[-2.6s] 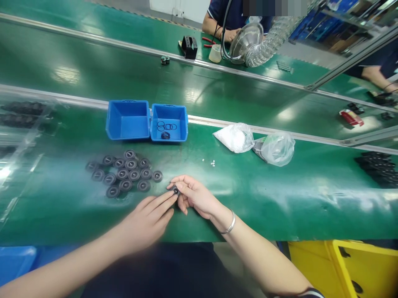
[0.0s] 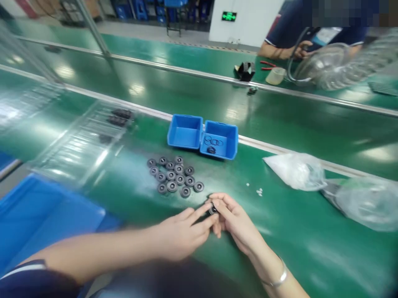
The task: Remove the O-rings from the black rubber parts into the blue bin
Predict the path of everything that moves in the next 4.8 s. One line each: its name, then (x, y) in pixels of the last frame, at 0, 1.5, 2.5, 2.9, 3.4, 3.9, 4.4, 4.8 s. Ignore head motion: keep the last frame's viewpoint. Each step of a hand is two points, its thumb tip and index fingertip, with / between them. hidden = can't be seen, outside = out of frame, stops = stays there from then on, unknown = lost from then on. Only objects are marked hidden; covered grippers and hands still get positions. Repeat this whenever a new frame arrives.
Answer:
small black cylindrical part: hidden hidden (205, 197) (216, 205) (238, 200) (233, 206) (228, 204) (227, 206)
right hand: (214, 199)/(210, 199) (166, 202)/(166, 169) (204, 204)/(210, 184) (219, 208)/(217, 201) (233, 202)/(233, 193) (232, 210)/(228, 202) (231, 209)/(221, 199) (225, 218)/(224, 198)

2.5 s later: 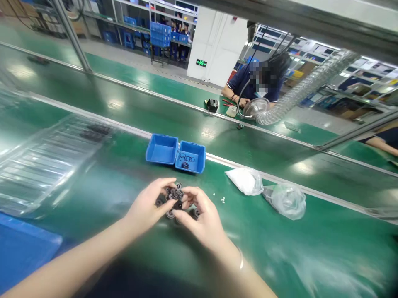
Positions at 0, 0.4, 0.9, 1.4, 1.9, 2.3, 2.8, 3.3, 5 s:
small black cylindrical part: (178, 204) (187, 210) (206, 206) (202, 212) (198, 210) (196, 211) hidden hidden hidden
small black cylindrical part: hidden hidden hidden (180, 213) (180, 213) (183, 213) (195, 213) (189, 219) hidden
left hand: (171, 197)/(174, 181) (181, 214)/(187, 207) (177, 208)/(178, 203) (180, 210)/(181, 204) (179, 213)/(182, 206) (182, 214)/(184, 208) (180, 210)/(180, 205) (178, 211)/(178, 205) (148, 193)/(152, 190)
right hand: (177, 209)/(182, 191) (189, 212)/(188, 207) (202, 208)/(202, 200) (201, 216)/(197, 209) (200, 215)/(192, 206) (195, 221)/(193, 204) (201, 218)/(196, 212) (195, 226)/(187, 215) (189, 203)/(182, 194)

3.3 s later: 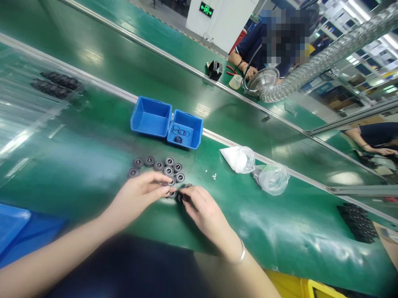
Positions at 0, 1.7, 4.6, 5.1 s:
bunch of small black cylindrical parts: (51, 89) (51, 89) (7, 79) (102, 158)
left hand: (170, 188)/(170, 181) (133, 168)/(139, 165) (19, 82)/(44, 73) (99, 146)/(132, 143)
right hand: (187, 202)/(179, 192) (181, 179)/(174, 170) unknown

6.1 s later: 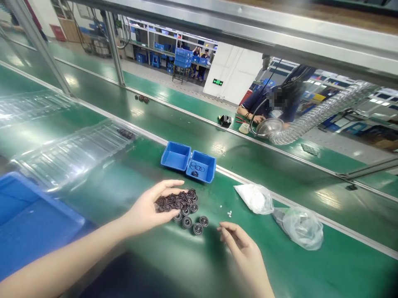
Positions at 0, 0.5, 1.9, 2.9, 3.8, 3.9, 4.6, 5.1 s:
bunch of small black cylindrical parts: (173, 201) (174, 213) (164, 218) (160, 216) (160, 212) stops
left hand: (178, 212)/(182, 184) (177, 224)/(188, 194) (164, 218)/(171, 210) (164, 220)/(168, 212) (161, 211)/(165, 204) (161, 211)/(164, 204) (161, 210)/(165, 204) (162, 214)/(165, 206)
right hand: (224, 230)/(220, 227) (210, 230)/(207, 215) (191, 201)/(191, 189) (189, 193)/(185, 186) (186, 192)/(183, 186) (187, 192)/(183, 186) (188, 194)/(183, 186) (164, 225)/(165, 208)

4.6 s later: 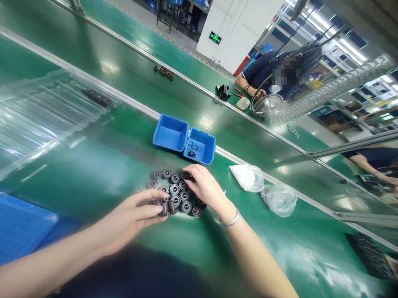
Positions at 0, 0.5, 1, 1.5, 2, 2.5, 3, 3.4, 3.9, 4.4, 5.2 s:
left hand: (162, 206)/(166, 196) (164, 210)/(166, 199) (162, 206)/(169, 197) (153, 191)/(167, 190) (156, 197)/(166, 190) (165, 213)/(170, 200) (160, 204)/(167, 195) (163, 206)/(168, 194) (165, 205)/(167, 196) (165, 207)/(169, 199) (164, 208)/(169, 201)
right hand: (188, 179)/(182, 171) (167, 222)/(168, 204) (191, 186)/(186, 183) (186, 187)/(179, 180) (187, 189)/(187, 176) (171, 217)/(172, 207) (188, 199)/(182, 191) (183, 202)/(181, 185) (194, 201)/(191, 194) (191, 210)/(183, 201) (187, 212)/(184, 199)

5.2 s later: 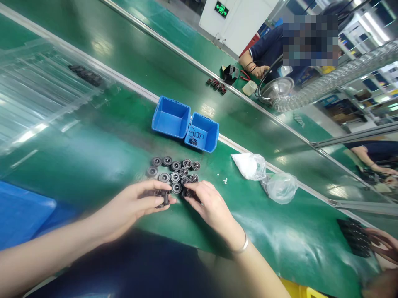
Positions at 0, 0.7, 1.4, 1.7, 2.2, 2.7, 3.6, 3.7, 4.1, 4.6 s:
bunch of small black cylindrical parts: (157, 197) (153, 193) (157, 191) (155, 191) (148, 177) (150, 177) (152, 187) (153, 186) (150, 177) (151, 177)
left hand: (166, 196)/(171, 189) (166, 199)/(166, 189) (164, 193)/(167, 180) (165, 199)/(169, 183) (155, 177)/(157, 165) (156, 176)/(159, 166) (163, 192)/(164, 178) (164, 190)/(165, 177) (157, 177)/(158, 170) (157, 178)/(160, 170)
right hand: (189, 200)/(185, 187) (188, 189)/(185, 185) (170, 203)/(173, 177) (163, 209)/(168, 188) (179, 179)/(173, 173) (177, 178)/(173, 170) (162, 202)/(158, 186) (168, 197)/(166, 186) (181, 165)/(175, 160) (178, 165)/(174, 158)

